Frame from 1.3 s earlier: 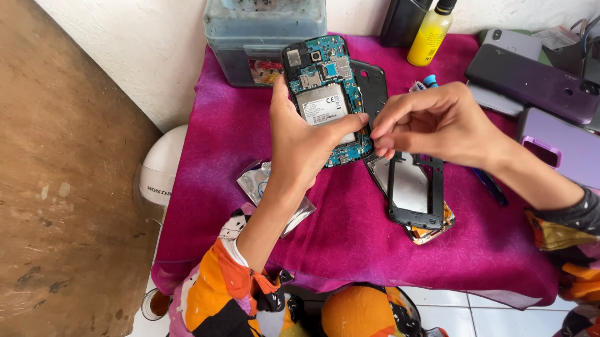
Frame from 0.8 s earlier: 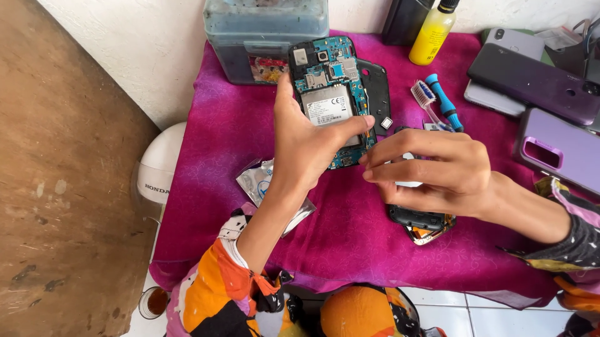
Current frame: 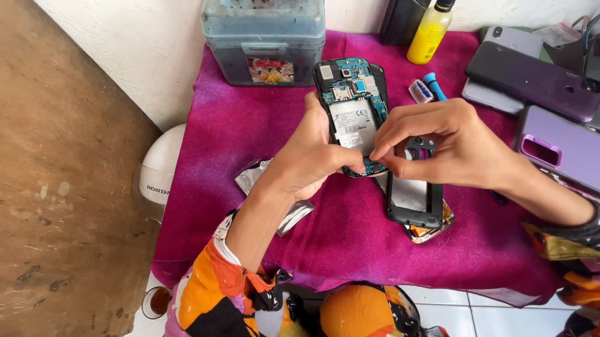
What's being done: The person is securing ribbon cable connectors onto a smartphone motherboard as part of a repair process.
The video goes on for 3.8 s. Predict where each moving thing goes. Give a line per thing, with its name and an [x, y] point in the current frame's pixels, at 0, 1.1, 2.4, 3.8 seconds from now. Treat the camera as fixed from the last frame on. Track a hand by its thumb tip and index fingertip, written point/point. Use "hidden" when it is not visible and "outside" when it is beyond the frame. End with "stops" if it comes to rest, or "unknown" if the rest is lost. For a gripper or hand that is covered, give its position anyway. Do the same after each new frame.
opened smartphone with exposed blue motherboard: [352, 117] [355, 114] [355, 115] [365, 111]
blue-handled screwdriver: [437, 91] [437, 91] [437, 91] [513, 54]
left hand: [362, 168]/[346, 104] [369, 165]/[349, 92] [370, 165]/[350, 96] [366, 163]/[354, 89]
right hand: [382, 157]/[372, 159] [379, 157]/[369, 154] [387, 157]/[372, 152] [495, 56]/[498, 50]

